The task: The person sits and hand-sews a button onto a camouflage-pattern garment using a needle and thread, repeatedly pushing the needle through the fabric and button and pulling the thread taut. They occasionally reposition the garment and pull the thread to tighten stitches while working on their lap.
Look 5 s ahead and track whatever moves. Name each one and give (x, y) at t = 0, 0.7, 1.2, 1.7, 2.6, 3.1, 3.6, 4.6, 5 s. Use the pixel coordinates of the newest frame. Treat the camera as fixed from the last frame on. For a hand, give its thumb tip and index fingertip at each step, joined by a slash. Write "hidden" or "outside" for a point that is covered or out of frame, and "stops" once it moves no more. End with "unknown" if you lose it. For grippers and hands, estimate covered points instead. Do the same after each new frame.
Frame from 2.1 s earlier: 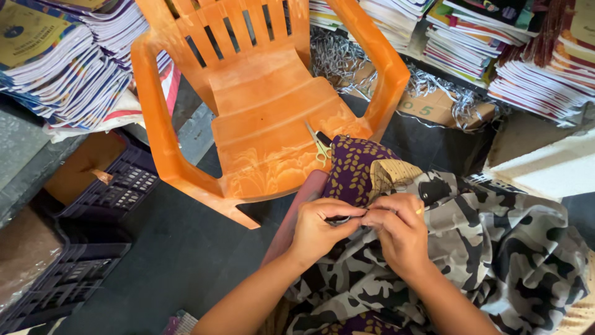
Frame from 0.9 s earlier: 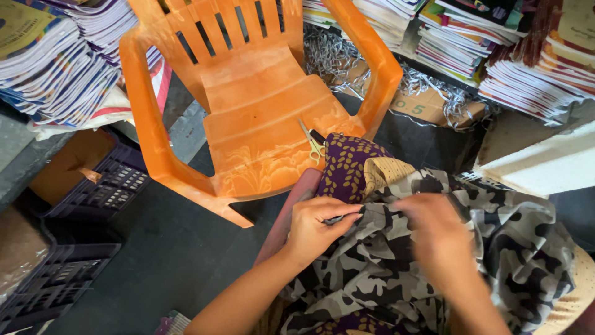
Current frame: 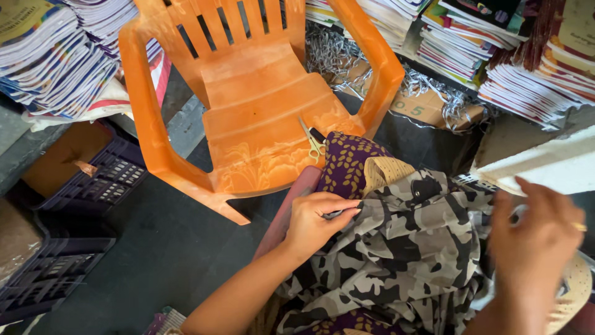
camouflage garment: (414, 251) (411, 257) (415, 253) (419, 252) (444, 248) (444, 248) (437, 248) stops
sewing needle with thread: hidden (402, 221) hidden hidden (361, 210) (359, 211) stops
right hand: (506, 198)/(518, 189) (406, 223)/(405, 220) unknown

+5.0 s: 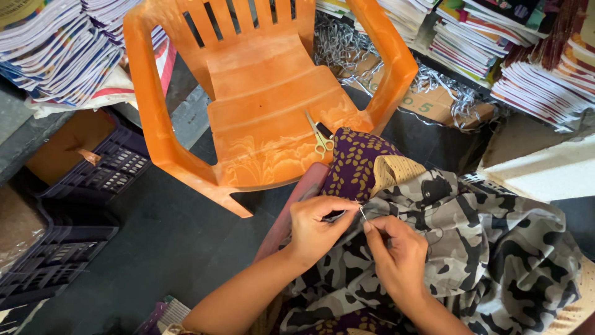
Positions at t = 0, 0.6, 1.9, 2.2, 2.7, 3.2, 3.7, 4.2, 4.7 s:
camouflage garment: (442, 253) (424, 263) (415, 262) (425, 258) stops
sewing needle with thread: (363, 214) (364, 208) (376, 195) hidden hidden hidden hidden hidden hidden
small dark button: hidden (365, 221) (366, 223) (369, 244) (367, 242) (367, 237) (367, 240) (368, 238) (369, 235)
left hand: (354, 209)/(354, 204) (357, 219)/(357, 214) (359, 224)/(360, 219) (363, 241)/(363, 237) (359, 240)/(359, 235) (358, 236)/(359, 231) (358, 238)/(360, 234) (359, 237)/(360, 233) (360, 235)/(362, 229)
right hand: (369, 224)/(371, 227) (372, 208)/(370, 207) (387, 187)/(385, 184) (443, 129)/(443, 128) (409, 191)/(391, 193) (389, 197)/(386, 195) (401, 192)/(387, 180) (399, 170)/(396, 168) (388, 211)/(372, 196)

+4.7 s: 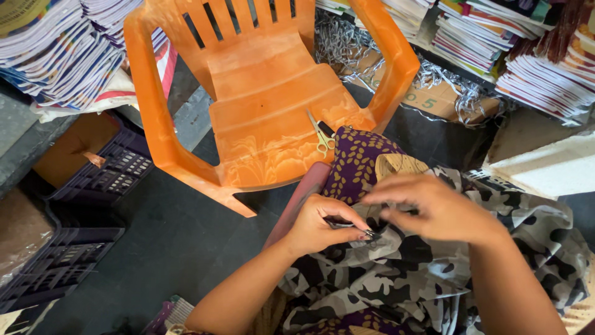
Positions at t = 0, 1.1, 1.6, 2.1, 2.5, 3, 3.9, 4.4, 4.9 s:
camouflage garment: (428, 259) (428, 256) (430, 259) (429, 257) (429, 264) (438, 256) (452, 240) (430, 242) (431, 253)
sewing needle with thread: hidden (406, 136) (366, 212) hidden hidden hidden hidden hidden hidden
small dark button: (370, 234) (374, 232) (372, 232) (366, 240) (365, 235) (354, 242) (340, 247) (351, 236) (362, 232)
left hand: (361, 234)/(363, 228) (360, 235)/(362, 226) (359, 235)/(361, 226) (358, 244)/(362, 233) (357, 240)/(359, 230) (347, 247)/(348, 236) (337, 246)/(334, 238) (346, 239)/(344, 229) (356, 238)/(356, 227)
right hand: (389, 209)/(372, 195) (406, 155)/(402, 148) (379, 226)/(370, 217) (432, 153)/(441, 127) (385, 218)/(367, 188) (480, 134)/(464, 132) (505, 89)/(498, 90) (459, 155)/(442, 184) (415, 167)/(413, 175)

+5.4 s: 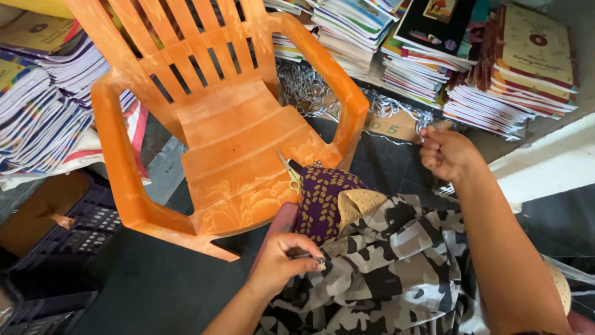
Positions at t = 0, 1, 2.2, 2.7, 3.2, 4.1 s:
camouflage garment: (386, 274) (389, 290) (385, 276) (386, 270) (390, 284) (388, 287)
sewing needle with thread: (420, 136) hidden hidden hidden (341, 238) (343, 247)
small dark button: (322, 262) (335, 267) (328, 266) (335, 247) stops
left hand: (319, 268)/(318, 258) (329, 272)/(331, 262) (325, 271)/(326, 261) (330, 256)/(332, 245) (329, 260)/(329, 245) (331, 261)/(332, 248)
right hand: (429, 131)/(424, 137) (351, 250)/(341, 240) (424, 112)/(421, 110) unknown

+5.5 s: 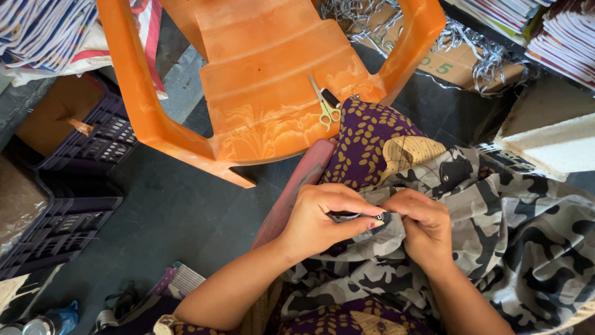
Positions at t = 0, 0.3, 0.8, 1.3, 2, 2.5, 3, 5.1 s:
camouflage garment: (460, 237) (461, 237) (456, 238) (458, 240) (466, 249) (463, 250) (464, 250) (430, 252)
left hand: (372, 224)/(378, 212) (373, 227)/(380, 214) (372, 225)/(378, 211) (372, 225)/(377, 210) (368, 218)/(373, 205) (369, 217)/(375, 205) (369, 221)/(378, 206) (369, 205)/(370, 190)
right hand: (400, 215)/(383, 210) (395, 218)/(381, 212) (388, 214)/(380, 212) (380, 213)/(378, 209) (375, 218)/(380, 212) (376, 214)/(386, 208) (372, 223)/(380, 228) (550, 315)/(537, 304)

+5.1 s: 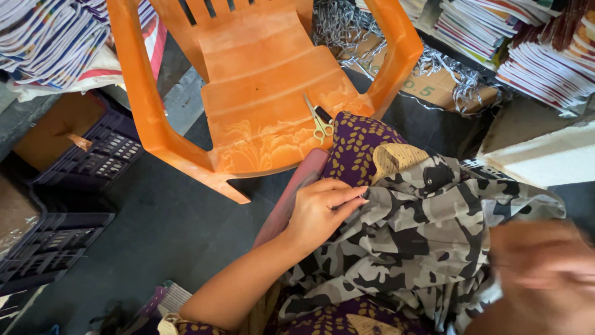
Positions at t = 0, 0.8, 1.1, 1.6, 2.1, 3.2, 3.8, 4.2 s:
camouflage garment: (418, 242) (432, 242) (418, 247) (461, 235) (460, 235) (453, 234) (448, 237) (448, 236)
sewing needle with thread: hidden hidden (402, 214) (374, 210) (374, 212) (371, 208) (372, 211) (373, 213)
left hand: (363, 203)/(364, 189) (362, 212)/(366, 198) (366, 213)/(367, 197) (365, 212)/(367, 195) (365, 209)/(362, 195) (362, 207)/(363, 199) (360, 213)/(364, 204) (364, 216)/(365, 208)
right hand: (519, 282)/(508, 275) (570, 259)/(575, 250) (418, 227)/(421, 216) (389, 227)/(387, 217) (385, 226)/(383, 216) (380, 222)/(380, 213) (378, 217)/(373, 211) (381, 214)/(375, 211)

